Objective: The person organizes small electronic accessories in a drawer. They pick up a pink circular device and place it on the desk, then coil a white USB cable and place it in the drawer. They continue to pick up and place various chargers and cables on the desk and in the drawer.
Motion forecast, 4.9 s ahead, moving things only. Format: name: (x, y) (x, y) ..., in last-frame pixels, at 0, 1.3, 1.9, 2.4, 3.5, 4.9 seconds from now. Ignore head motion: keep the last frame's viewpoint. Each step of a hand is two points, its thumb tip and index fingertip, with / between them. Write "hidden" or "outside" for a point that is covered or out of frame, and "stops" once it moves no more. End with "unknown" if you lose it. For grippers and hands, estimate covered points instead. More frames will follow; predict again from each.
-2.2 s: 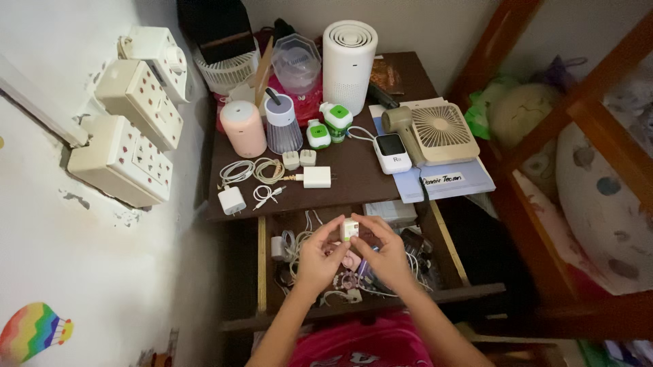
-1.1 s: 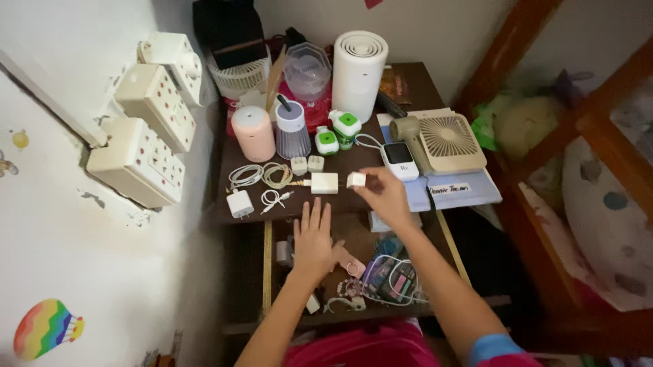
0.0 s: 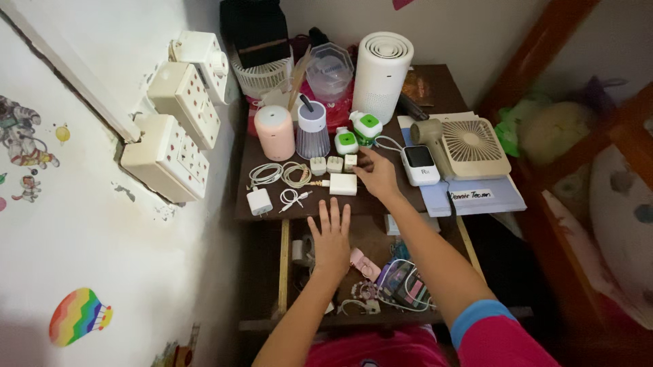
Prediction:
pink mini handheld fan with charm: (364, 264) (364, 264) (364, 264) (364, 264) (358, 261) (368, 242)
left hand: (342, 238)/(345, 203) (345, 242)/(347, 207) (348, 252)/(348, 213) (352, 261)/(341, 218) (354, 302)/(345, 268) (352, 272)/(356, 268)
right hand: (354, 169)/(361, 147) (378, 249)/(380, 211) (376, 257)/(379, 215) (377, 258)/(379, 220) (361, 281)/(372, 268) (373, 247)/(369, 235)

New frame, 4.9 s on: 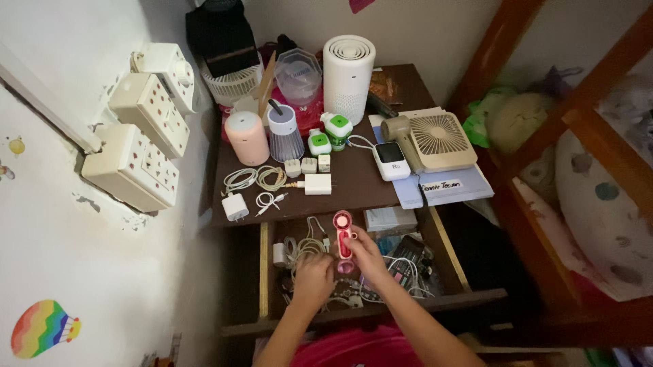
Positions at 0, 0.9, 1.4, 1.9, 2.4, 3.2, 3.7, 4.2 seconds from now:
pink mini handheld fan with charm: (343, 233) (343, 226) (338, 225) (347, 231) (348, 229) (423, 135) (430, 119) (428, 123)
left hand: (329, 264)/(333, 260) (349, 235)/(342, 217) (345, 233)/(338, 213) (331, 246)/(334, 210) (329, 241)/(331, 214) (328, 261)/(317, 211) (323, 260)/(315, 210) (328, 248)/(320, 207)
right hand: (347, 238)/(344, 227) (357, 229)/(340, 228) (349, 236)/(340, 218) (352, 249)/(352, 216) (351, 246)/(352, 212) (416, 146)/(434, 134) (425, 127)/(441, 134) (418, 135)/(439, 126)

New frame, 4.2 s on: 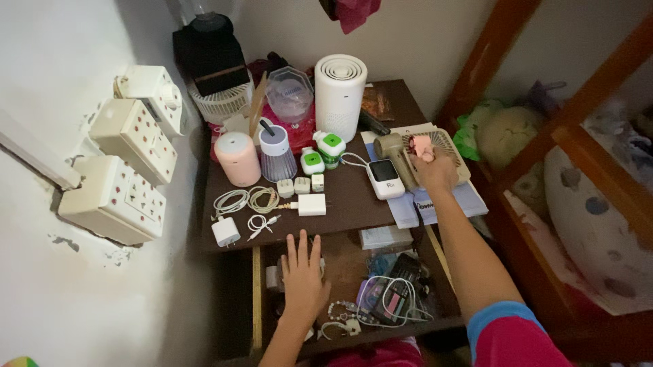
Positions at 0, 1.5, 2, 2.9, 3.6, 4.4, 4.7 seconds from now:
pink mini handheld fan with charm: (421, 148) (428, 162) stops
white USB cable: (390, 299) (390, 299) (387, 301) (352, 283) (335, 253) (348, 246) (359, 244)
left hand: (324, 278)/(315, 236) (337, 282)/(340, 257) (353, 299)/(345, 271) (327, 260)/(341, 269) (314, 264)/(319, 272) (330, 286)/(334, 290) (348, 306)/(343, 301)
right hand: (412, 159)/(432, 150) (393, 281)/(394, 269) (395, 291)/(392, 277) (367, 274)/(360, 268) (387, 239)/(374, 239) (396, 231)/(376, 225) (412, 230)/(393, 222)

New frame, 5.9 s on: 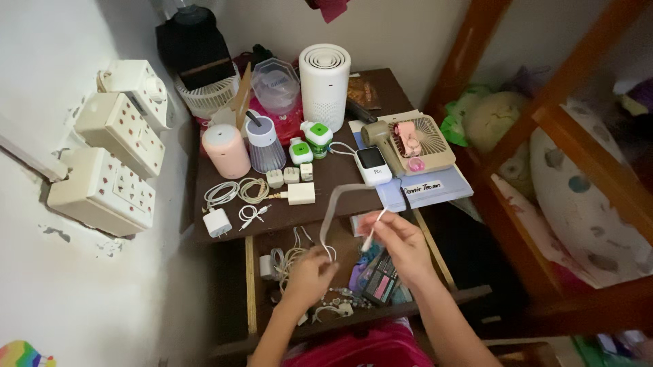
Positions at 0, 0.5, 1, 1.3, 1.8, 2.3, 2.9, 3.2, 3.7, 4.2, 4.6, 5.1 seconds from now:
white USB cable: (337, 204) (358, 233) (353, 224) (357, 226) (346, 230) (345, 240) (326, 231) (334, 242) (346, 236) (345, 231) (342, 231) (331, 223)
left hand: (336, 266)/(331, 263) (342, 240)/(353, 229) (353, 252)/(362, 254) (345, 254)/(359, 257) (341, 252)/(354, 233) (345, 245)/(356, 239) (313, 221)/(305, 189) (321, 235)/(328, 204) (329, 252)/(347, 235) (332, 238)/(351, 227) (328, 232)/(345, 233) (324, 228)/(341, 220)
right hand: (378, 225)/(367, 222) (359, 242)/(350, 238) (363, 221)/(352, 217) (373, 211)/(365, 211) (364, 221)/(360, 225) (351, 236)/(339, 231) (345, 246)/(340, 236) (349, 251)/(345, 244) (349, 228)/(348, 223) (349, 215)/(349, 213) (350, 215)/(348, 209) (356, 213)/(353, 209)

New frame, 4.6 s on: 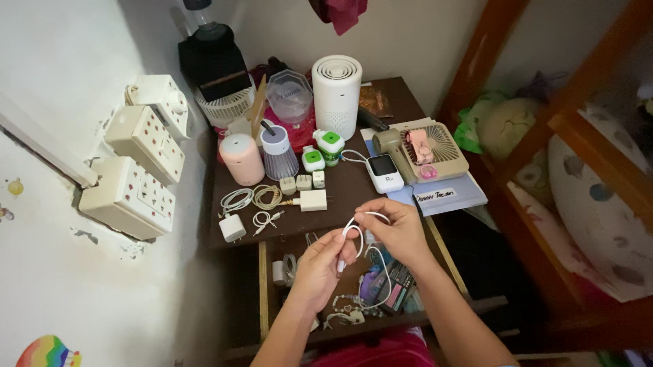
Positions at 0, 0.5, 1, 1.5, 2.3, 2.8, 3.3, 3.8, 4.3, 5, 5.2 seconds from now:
white USB cable: (353, 234) (343, 226) (336, 221) (339, 222) (354, 235) (339, 225) (339, 219) (340, 225) (347, 232) (352, 239) (345, 234)
left hand: (339, 235)/(356, 236) (336, 231)/(352, 223) (338, 231)/(338, 205) (335, 239)/(342, 218) (346, 246)/(364, 237) (342, 235)/(346, 212) (337, 231)/(344, 207) (338, 244)/(343, 223) (348, 249)/(349, 240) (340, 244)/(360, 239) (334, 237)/(352, 226)
right hand: (361, 218)/(359, 212) (367, 217)/(364, 213) (349, 247)/(345, 239) (356, 244)/(352, 243) (370, 218)/(369, 213) (358, 245)/(351, 233) (350, 255)/(348, 247) (359, 252)/(357, 246) (373, 222)/(366, 216) (365, 217)/(361, 214) (361, 226)/(356, 222)

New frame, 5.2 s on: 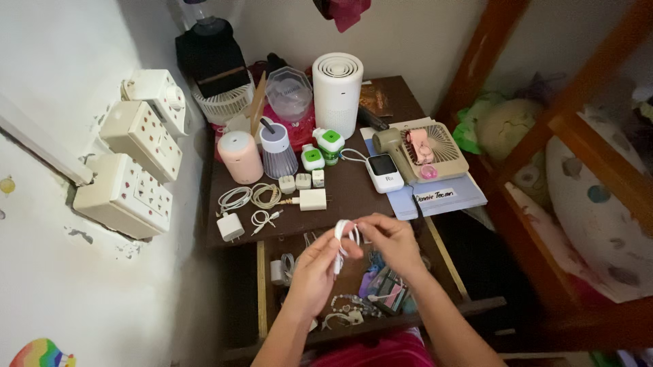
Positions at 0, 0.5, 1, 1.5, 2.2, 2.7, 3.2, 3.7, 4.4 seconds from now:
white USB cable: (346, 236) (330, 224) (339, 224) (343, 229) (361, 249) (342, 248) (335, 243) (335, 233) (326, 228)
left hand: (335, 239)/(353, 228) (329, 231)/(334, 211) (340, 242)/(345, 224) (344, 252)/(347, 231) (353, 255)/(358, 260) (323, 236)/(338, 255) (313, 231)/(330, 237) (317, 230)/(335, 222) (325, 233)/(330, 209)
right hand: (362, 228)/(356, 224) (353, 250)/(350, 243) (352, 256)/(351, 252) (359, 254)/(359, 249) (383, 217)/(385, 210) (380, 223)/(377, 216) (373, 244)/(367, 234) (364, 258)/(360, 248) (358, 273)/(355, 264)

